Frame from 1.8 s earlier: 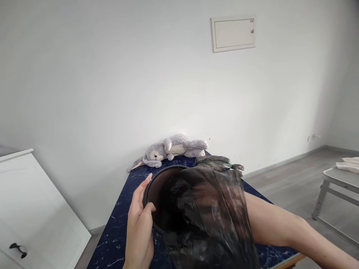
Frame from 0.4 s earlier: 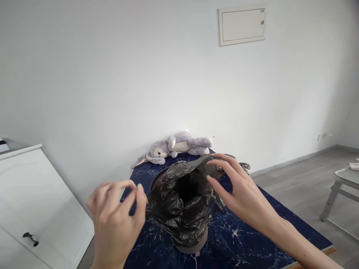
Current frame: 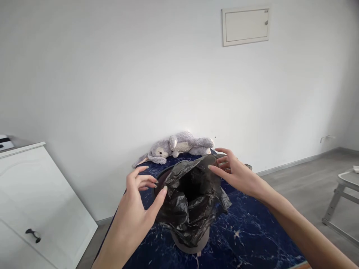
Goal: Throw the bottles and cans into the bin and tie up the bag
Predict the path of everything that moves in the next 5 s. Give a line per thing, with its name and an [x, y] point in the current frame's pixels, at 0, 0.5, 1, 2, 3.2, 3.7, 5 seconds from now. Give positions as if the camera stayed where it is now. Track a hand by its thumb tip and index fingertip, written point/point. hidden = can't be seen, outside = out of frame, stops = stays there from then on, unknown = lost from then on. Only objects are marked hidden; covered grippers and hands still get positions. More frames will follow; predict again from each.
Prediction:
brown plastic trash bin: [188, 224] [188, 224] [188, 224] [185, 216] [198, 208] [237, 193] [247, 188]
black bin liner: [190, 198] [187, 193] [187, 197] [183, 199] [196, 190] [239, 177] [253, 175]
left hand: [162, 185]/[148, 169] [156, 164]/[154, 163] [161, 187]/[158, 181] [161, 221]/[162, 199] [144, 200]/[150, 204] [144, 200]/[151, 204] [153, 204]/[156, 209]
right hand: [210, 165]/[213, 150] [204, 155]/[202, 156] unknown

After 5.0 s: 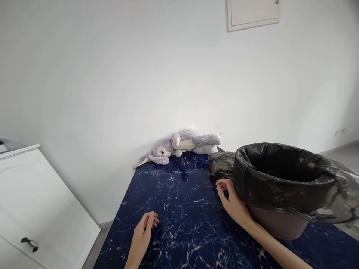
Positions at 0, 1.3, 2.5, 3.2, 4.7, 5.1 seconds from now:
filled black plastic bag: [223, 165] [223, 165] [223, 165] [223, 165] [223, 165] [209, 186]
left hand: [154, 213]/[158, 219] [166, 226]/[166, 232] [166, 225]/[166, 233] stops
right hand: [218, 187]/[217, 185] [212, 206]/[210, 210] [215, 201]/[209, 194] [218, 190]/[216, 174] [207, 203]/[203, 185] [209, 200]/[201, 191]

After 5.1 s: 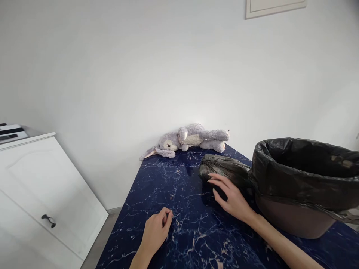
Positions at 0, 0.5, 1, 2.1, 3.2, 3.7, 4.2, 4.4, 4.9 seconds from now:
filled black plastic bag: [223, 171] [217, 172] [202, 178] [200, 178] [206, 180] [206, 180] [205, 182] [205, 183] [192, 191]
left hand: [171, 213]/[171, 220] [171, 212]/[171, 221] [171, 212]/[171, 220] [198, 209]/[204, 200] [181, 197]/[180, 198] [185, 200]/[184, 192] [182, 201]/[184, 201] [182, 200]/[185, 199] [156, 191]/[160, 186]
right hand: [215, 191]/[208, 182] [224, 179]/[225, 168] [218, 186]/[215, 182] [210, 202]/[206, 198] [216, 181]/[215, 185] [211, 188]/[210, 189] [200, 216]/[196, 206] [198, 214]/[195, 204] [206, 213]/[208, 215]

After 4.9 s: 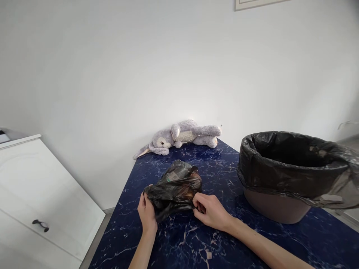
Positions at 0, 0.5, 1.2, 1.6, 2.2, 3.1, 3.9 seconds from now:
filled black plastic bag: [175, 190] [178, 197] [168, 190] [171, 186] [172, 189] [168, 190] [168, 190]
left hand: [147, 191]/[152, 185] [158, 212]/[161, 207] [150, 210]/[156, 195] [159, 191]/[147, 175] [155, 195]/[153, 184] [152, 194]/[157, 203] [156, 193]/[156, 196]
right hand: [197, 209]/[198, 210] [194, 220]/[183, 214] [190, 214]/[184, 208] [193, 205]/[188, 201] [195, 199]/[191, 196] [195, 200]/[191, 198] [194, 200]/[191, 194]

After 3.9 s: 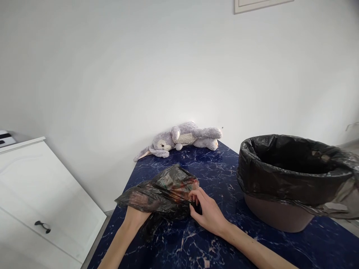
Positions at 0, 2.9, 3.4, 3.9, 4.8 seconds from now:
filled black plastic bag: [165, 194] [160, 224] [166, 217] [166, 223] [166, 225]
clear water bottle with teal cap: hidden hidden hidden [106, 209] [117, 202]
right hand: [192, 205]/[189, 198] [193, 208]/[189, 203] [194, 212]/[189, 204] stops

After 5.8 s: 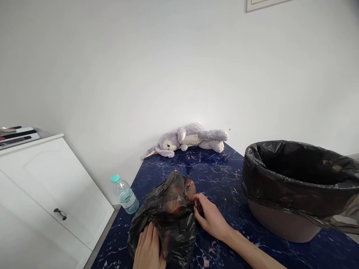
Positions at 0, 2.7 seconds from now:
filled black plastic bag: [165, 217] [173, 222]
left hand: [162, 241]/[162, 222] [108, 233]/[97, 219]
right hand: [196, 208]/[192, 205] [209, 191]/[207, 185]

